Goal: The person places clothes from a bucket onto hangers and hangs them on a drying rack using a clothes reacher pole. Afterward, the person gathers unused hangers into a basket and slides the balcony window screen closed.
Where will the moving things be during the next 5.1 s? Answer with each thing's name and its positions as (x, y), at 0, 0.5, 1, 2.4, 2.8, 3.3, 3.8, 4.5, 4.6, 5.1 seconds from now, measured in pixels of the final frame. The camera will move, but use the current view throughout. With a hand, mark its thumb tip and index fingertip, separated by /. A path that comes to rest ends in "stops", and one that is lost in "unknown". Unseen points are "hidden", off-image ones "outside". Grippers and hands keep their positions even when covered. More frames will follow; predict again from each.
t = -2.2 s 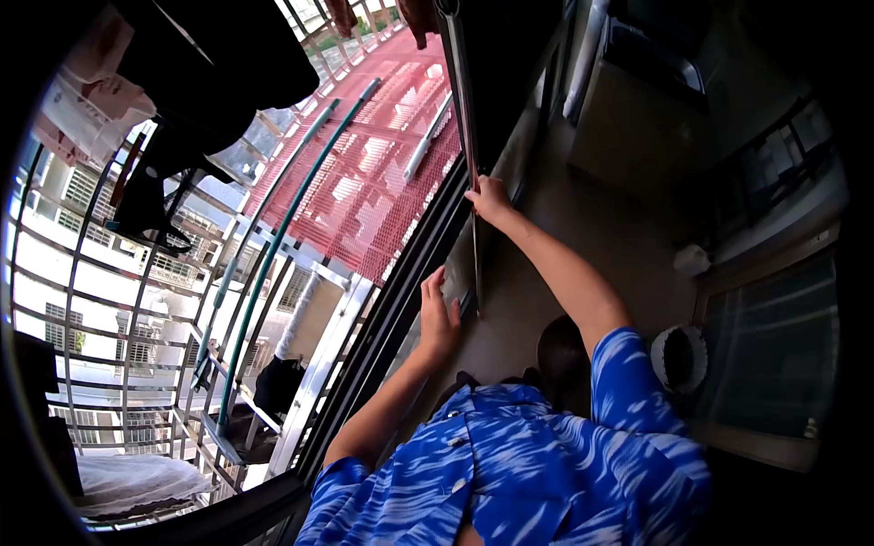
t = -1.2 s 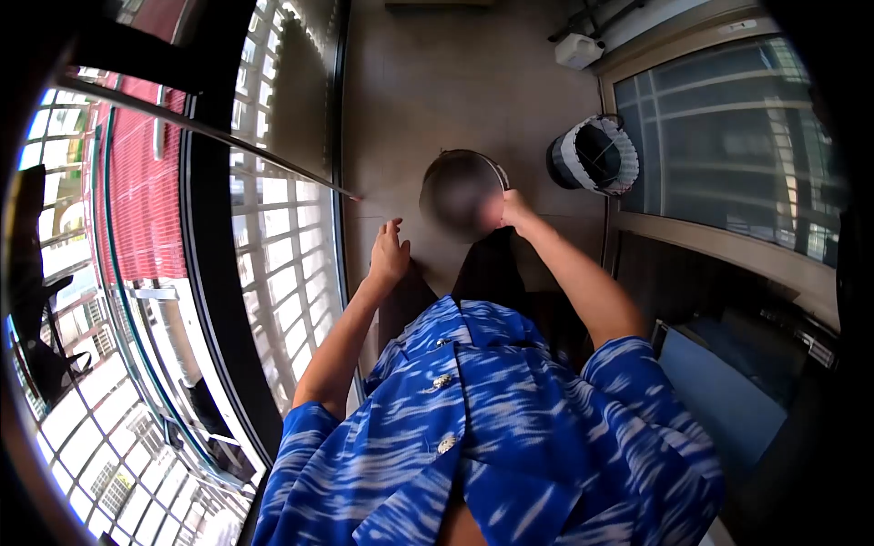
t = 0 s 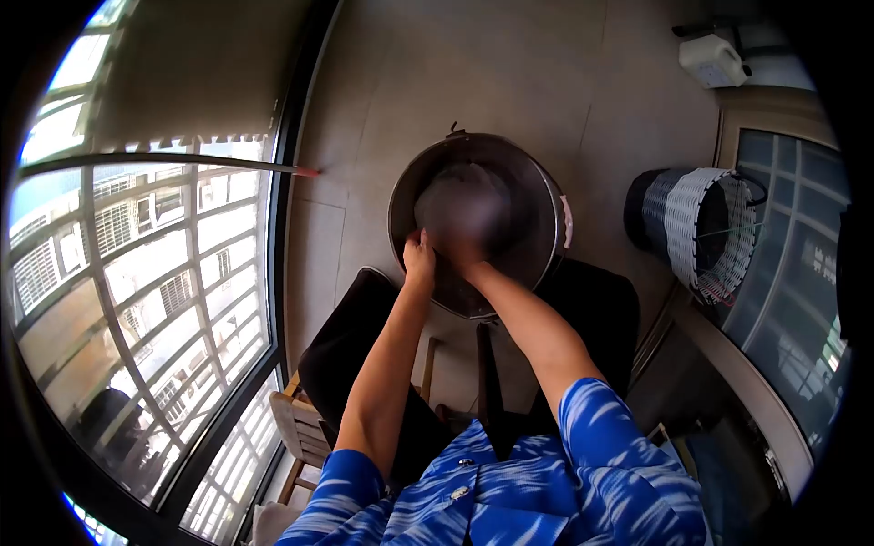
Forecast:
pink and white striped polo shirt: (462, 207) (459, 268) (540, 409) (502, 431) (479, 386) (461, 371) (493, 423) (512, 349) (515, 356) (493, 386)
left hand: (425, 229)/(420, 227) (455, 257)/(424, 208) (423, 330)/(426, 302) outside/(553, 474) (460, 399)/(414, 372) (387, 367)/(415, 357) (513, 448)/(494, 400) (425, 331)/(417, 322) (418, 339)/(422, 330) (405, 385)/(414, 353)
right hand: (449, 216)/(453, 206) (457, 310)/(497, 307) (704, 540)/(726, 507) (476, 403)/(473, 371) (529, 350)/(497, 353) (492, 354)/(485, 318) (515, 396)/(507, 376) (596, 367)/(589, 325) (607, 364)/(596, 330) (575, 330)/(579, 324)

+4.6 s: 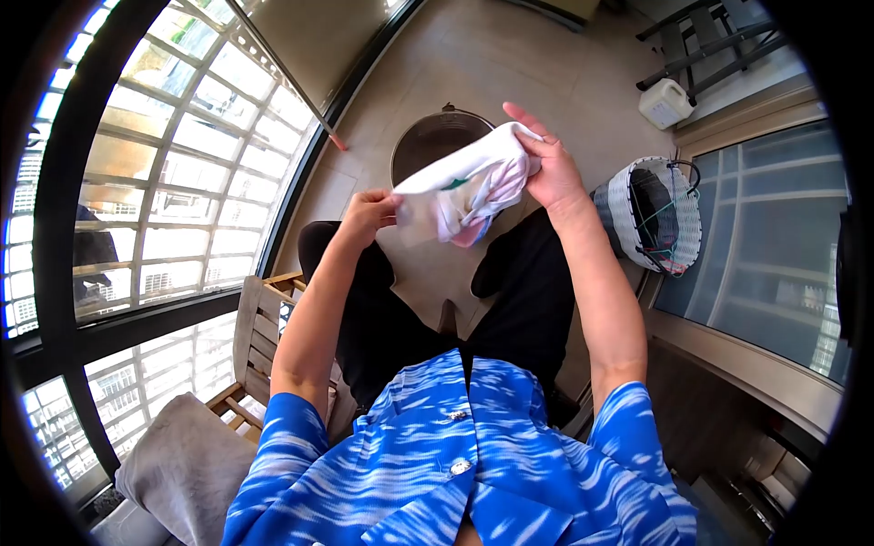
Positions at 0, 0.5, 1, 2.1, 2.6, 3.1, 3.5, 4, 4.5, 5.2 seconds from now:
pink and white striped polo shirt: (468, 184) (448, 196) (460, 176) (474, 187) (475, 190) (468, 171) (471, 174) (477, 179) (474, 183) (495, 174)
blue wire hanger: hidden hidden hidden (678, 224) (687, 171) (655, 133) (639, 118) (619, 125) (522, 157) (528, 146)
left hand: (400, 199)/(404, 201) (386, 159)/(397, 166) (358, 155)/(361, 163) (440, 157)/(437, 161) (442, 160)/(445, 163) (453, 124)/(453, 119) (468, 103)/(460, 106) (488, 101)/(484, 115) (479, 111)/(481, 129) (376, 133)/(381, 122)
right hand: (520, 130)/(506, 108) (514, 169)/(515, 161) (544, 156)/(547, 159) (666, 257)/(671, 258) (674, 227)/(692, 235) (650, 167)/(651, 186) (625, 104)/(633, 131) (685, 128)/(669, 173) (560, 135)/(578, 171) (567, 125)/(589, 154)

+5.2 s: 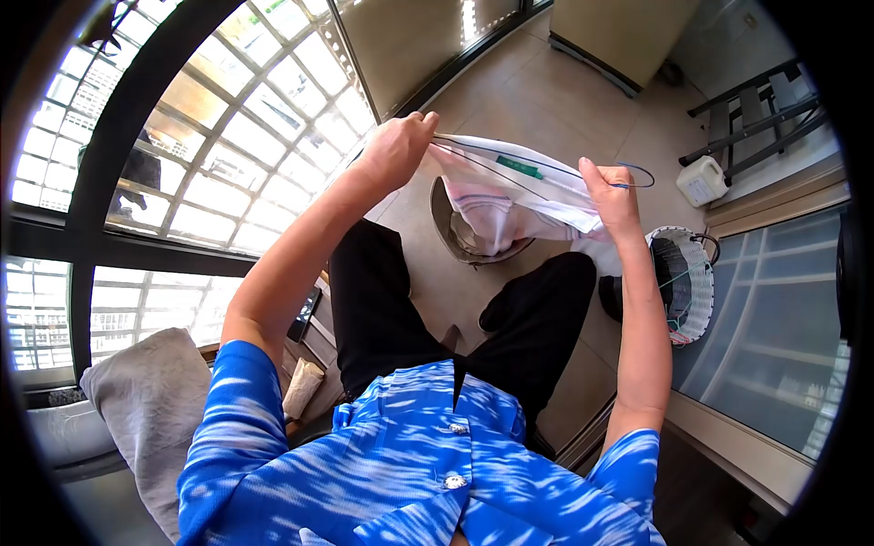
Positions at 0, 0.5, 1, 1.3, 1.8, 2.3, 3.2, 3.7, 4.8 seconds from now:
pink and white striped polo shirt: (512, 194) (505, 207) (493, 205) (483, 196) (485, 220) (519, 218) (479, 190) (478, 199) (470, 188)
blue wire hanger: (546, 175) (545, 196) (572, 185) (569, 187) (528, 209) (542, 200) (552, 178) (515, 169) (459, 124)
left hand: (419, 139)/(425, 131) (475, 169)/(470, 135) (435, 196)/(430, 188) (420, 178)/(430, 163) (506, 194)/(471, 186) (507, 183)/(510, 175) (406, 148)/(414, 112) (475, 156)/(461, 150) (419, 129)/(420, 126)
right hand: (583, 160)/(602, 192) (560, 172)/(573, 195) (599, 158)/(616, 192) (600, 167)/(616, 198) (541, 184)/(551, 206) (543, 181)/(548, 196) (577, 151)/(580, 179) (547, 181)/(538, 166) (556, 176)/(571, 149)

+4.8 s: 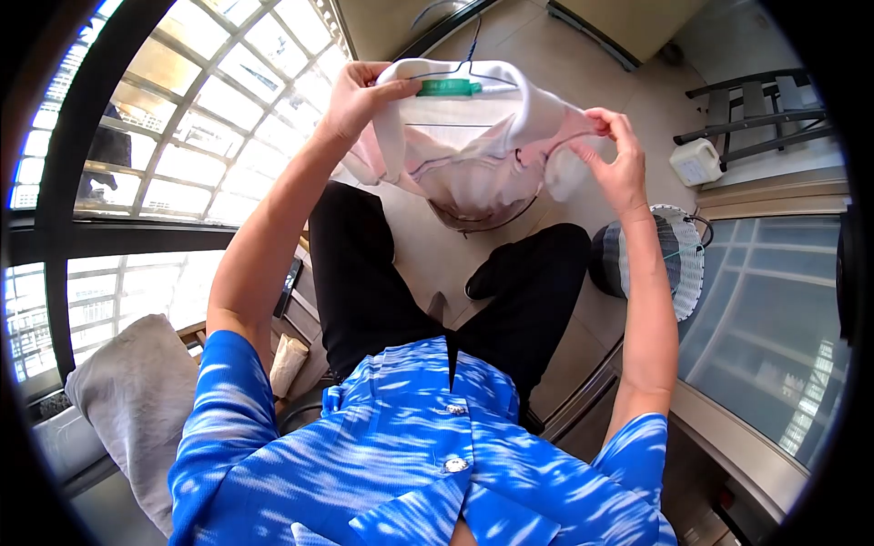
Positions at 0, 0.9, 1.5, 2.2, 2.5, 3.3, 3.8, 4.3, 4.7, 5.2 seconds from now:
long metal clothes reacher pole: (341, 30) (341, 30) (341, 30) (341, 30) outside outside (196, 1) outside outside outside
pink and white striped polo shirt: (471, 153) (434, 28) hidden hidden hidden hidden hidden hidden hidden hidden
blue wire hanger: (462, 82) (454, 1) hidden hidden hidden hidden hidden hidden hidden hidden
left hand: (416, 85)/(416, 82) (408, 9)/(400, 16) unknown
right hand: (567, 145)/(585, 118) (471, 105)/(469, 93) outside unknown

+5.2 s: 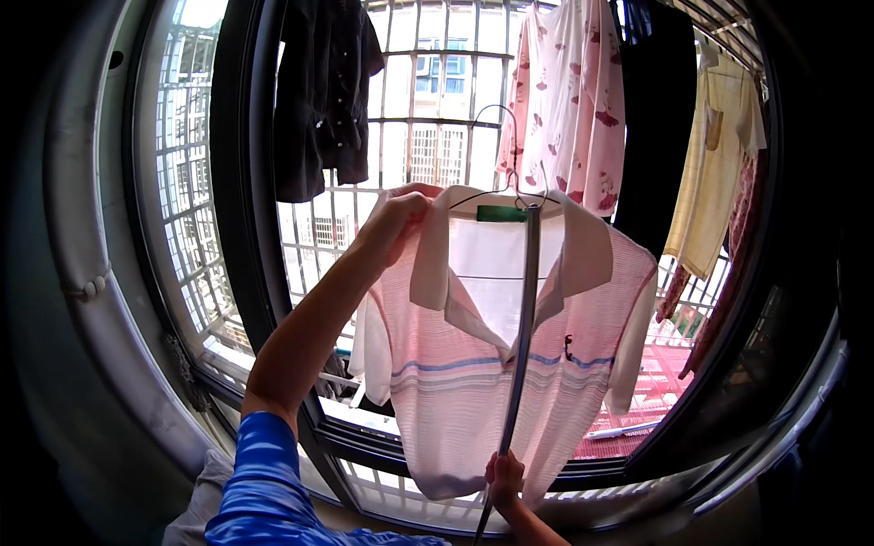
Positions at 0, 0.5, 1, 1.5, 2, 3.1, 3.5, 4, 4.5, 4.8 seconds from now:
long metal clothes reacher pole: (516, 389) (533, 289) (487, 234) (453, 246) (452, 224) (356, 392) (317, 381) (278, 409) (206, 382) (194, 386)
pink and white striped polo shirt: (498, 348) (532, 217) (519, 132) (471, 90) (468, 76) (441, 174) stops
blue wire hanger: (511, 195) (533, 26) outside outside outside hidden hidden hidden hidden hidden
left hand: (436, 208)/(448, 200) (478, 407)/(469, 377) (467, 428)/(467, 434) (457, 329)/(453, 336) (457, 282)/(454, 294) (281, 303)/(292, 287) (276, 377)/(287, 372) (259, 403)/(254, 397) (192, 370)/(194, 375) (190, 376)/(190, 375)
right hand: (503, 452)/(492, 466) (520, 308)/(515, 330) (473, 187)/(474, 198) (440, 244)/(445, 261) (442, 198)/(445, 216) (347, 476)/(350, 474) (318, 468)/(325, 462) (275, 453)/(283, 450) (262, 456)/(259, 440) (284, 465)/(279, 456)

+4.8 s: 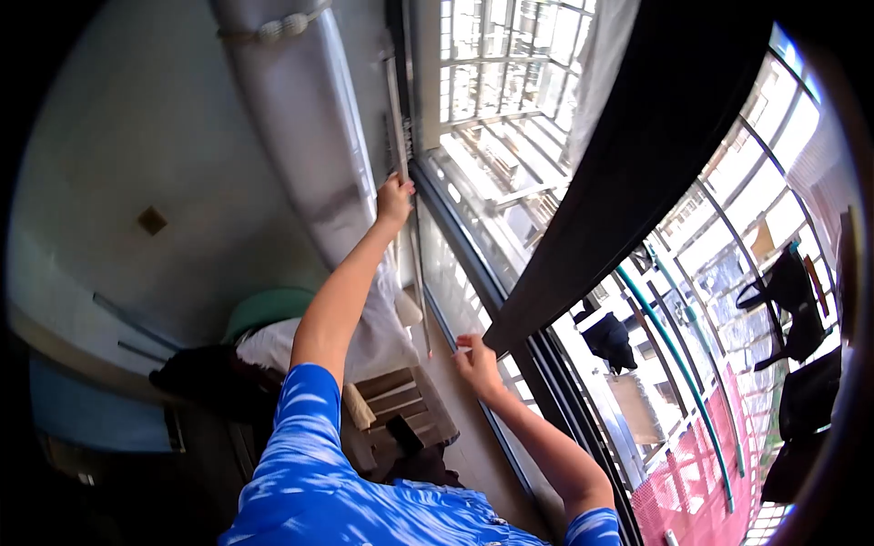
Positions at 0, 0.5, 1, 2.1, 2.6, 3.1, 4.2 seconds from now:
long metal clothes reacher pole: (406, 184) (390, 197) (390, 197) hidden hidden hidden hidden
stainless steel bucket: hidden hidden hidden outside outside (451, 544) outside
left hand: (410, 182)/(411, 181) (410, 171)/(396, 154) (413, 194)/(406, 180) (541, 507)/(526, 498) (519, 538)/(520, 530) (472, 532)/(473, 527) (447, 534)/(452, 530)
right hand: (460, 350)/(462, 337) (470, 381)/(467, 378) (509, 399)/(505, 395) (526, 523)/(526, 519) (464, 543)/(465, 538) outside (440, 543)/(436, 539)

